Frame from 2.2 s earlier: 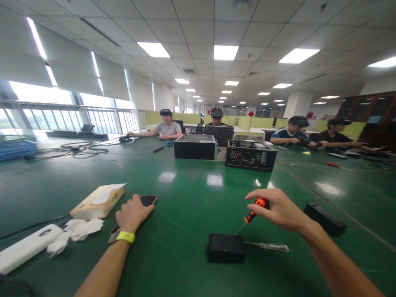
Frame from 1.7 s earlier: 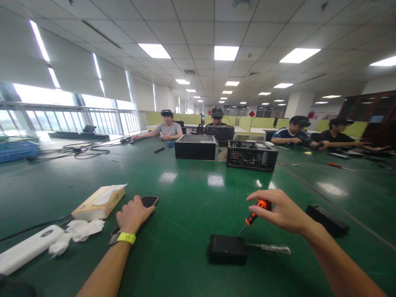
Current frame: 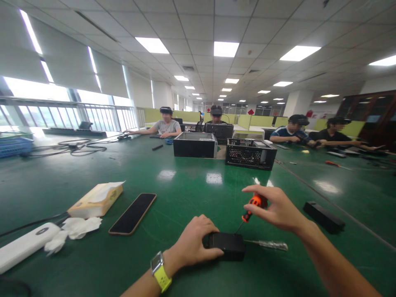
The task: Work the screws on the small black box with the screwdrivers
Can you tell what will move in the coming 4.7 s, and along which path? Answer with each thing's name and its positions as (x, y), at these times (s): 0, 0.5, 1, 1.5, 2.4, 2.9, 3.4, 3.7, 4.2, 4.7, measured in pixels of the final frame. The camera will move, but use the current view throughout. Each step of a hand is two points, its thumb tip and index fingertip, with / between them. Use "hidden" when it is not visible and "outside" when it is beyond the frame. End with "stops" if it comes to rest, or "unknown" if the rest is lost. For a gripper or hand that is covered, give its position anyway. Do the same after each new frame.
orange and black screwdriver: (249, 212) (249, 212) (246, 209) (243, 215) (242, 220) (245, 222) (242, 219) (242, 219) (243, 220) (245, 222)
right hand: (248, 206)/(242, 194) (246, 207)/(241, 194) (247, 204)/(242, 195) (242, 207)/(240, 201) (242, 215)/(238, 204) (244, 217)/(239, 205) stops

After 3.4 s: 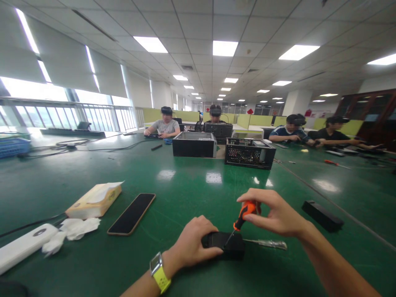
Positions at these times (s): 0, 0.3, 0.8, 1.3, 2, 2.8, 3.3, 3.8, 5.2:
clear tester screwdriver: (269, 243) (269, 243) (269, 243) (269, 243) (269, 243) (269, 245) (263, 251) (259, 245) (270, 243)
small black box: (225, 245) (225, 245) (225, 245) (225, 245) (226, 245) (225, 247) (227, 245) (226, 241) (347, 214)
left hand: (223, 254)/(219, 236) (224, 254)/(219, 236) (223, 254)/(218, 237) (223, 254)/(218, 236) (223, 254)/(218, 236) (223, 253)/(220, 237) (223, 251)/(220, 237) (222, 250)/(219, 236) (209, 222)/(210, 215)
right hand: (245, 217)/(239, 205) (245, 216)/(238, 205) (245, 216)/(239, 204) (245, 216)/(238, 203) (244, 219)/(242, 209) (268, 250)/(269, 245) (263, 254)/(265, 258) (256, 248)/(259, 252) (344, 215)/(362, 224)

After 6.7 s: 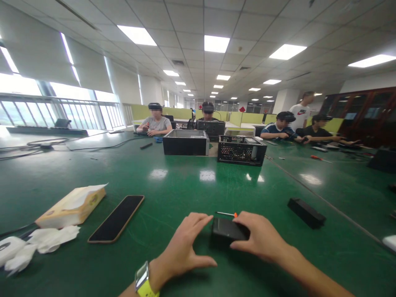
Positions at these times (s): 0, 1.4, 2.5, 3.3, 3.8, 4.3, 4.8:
orange and black screwdriver: (235, 215) (239, 200) (243, 209) (244, 209) (247, 214) (242, 211) (244, 210)
small black box: (231, 233) (220, 249) stops
left hand: (216, 263)/(213, 219) (215, 258)/(213, 240) stops
right hand: (235, 246)/(236, 229) (236, 190)/(233, 188) (237, 205)/(235, 192) (248, 204)/(243, 196) (247, 210)/(244, 202) (245, 211)/(246, 205) (242, 201)/(244, 203)

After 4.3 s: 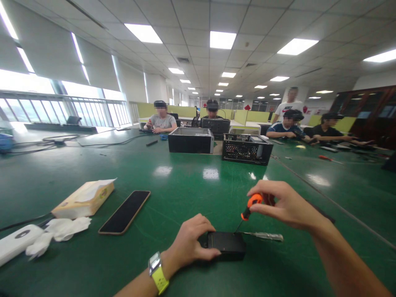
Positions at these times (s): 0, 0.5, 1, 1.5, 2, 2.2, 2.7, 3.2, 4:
orange and black screwdriver: (249, 210) (250, 208) (242, 217) (244, 223) (238, 220) (242, 227) (238, 222) (248, 195) (252, 209)
clear tester screwdriver: (265, 236) (265, 236) (265, 236) (265, 236) (265, 236) (265, 236) (265, 236) (265, 236) (265, 254)
right hand: (251, 209)/(252, 203) (249, 199)/(250, 201) (240, 207)/(243, 209) (243, 218)/(237, 207) (243, 221)/(233, 207) (241, 228)/(235, 209) (243, 223)/(234, 212) (254, 192)/(253, 192) (270, 254)/(274, 256)

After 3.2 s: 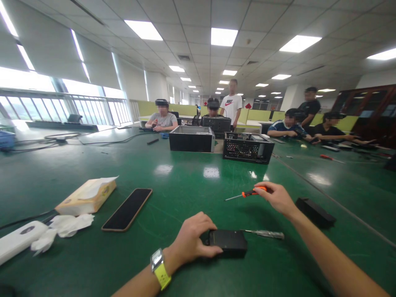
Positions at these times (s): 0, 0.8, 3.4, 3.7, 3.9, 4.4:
orange and black screwdriver: (249, 193) (254, 208) stops
clear tester screwdriver: (267, 233) (268, 252) (347, 206) (322, 210) (304, 212) (253, 220)
small black box: (316, 213) (316, 213) (316, 213) (304, 210) (265, 220) (227, 241)
small black box: (227, 243) (227, 243) (326, 210) (319, 210) stops
left hand: (223, 254)/(218, 233) (222, 252)/(218, 233) (211, 222)/(212, 218) (212, 225)/(213, 220) (222, 243)/(222, 222) (218, 252)/(218, 232)
right hand: (256, 190)/(255, 190) (272, 251)/(275, 254) (330, 208)/(342, 213) (313, 213)/(324, 218) (287, 235)/(281, 227) (253, 222)/(251, 221)

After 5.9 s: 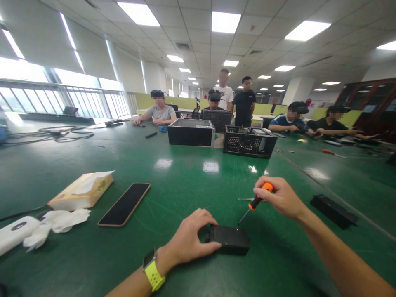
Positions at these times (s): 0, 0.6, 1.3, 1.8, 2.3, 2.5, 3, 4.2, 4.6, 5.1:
right hand: (254, 189)/(259, 196) (254, 191)/(257, 197) (246, 194)/(243, 190) (253, 198)/(245, 190) (252, 202)/(249, 191) (254, 199)/(246, 190) (251, 204)/(246, 193) (255, 198)/(250, 188) (254, 197)/(250, 189) (257, 200)/(247, 191)

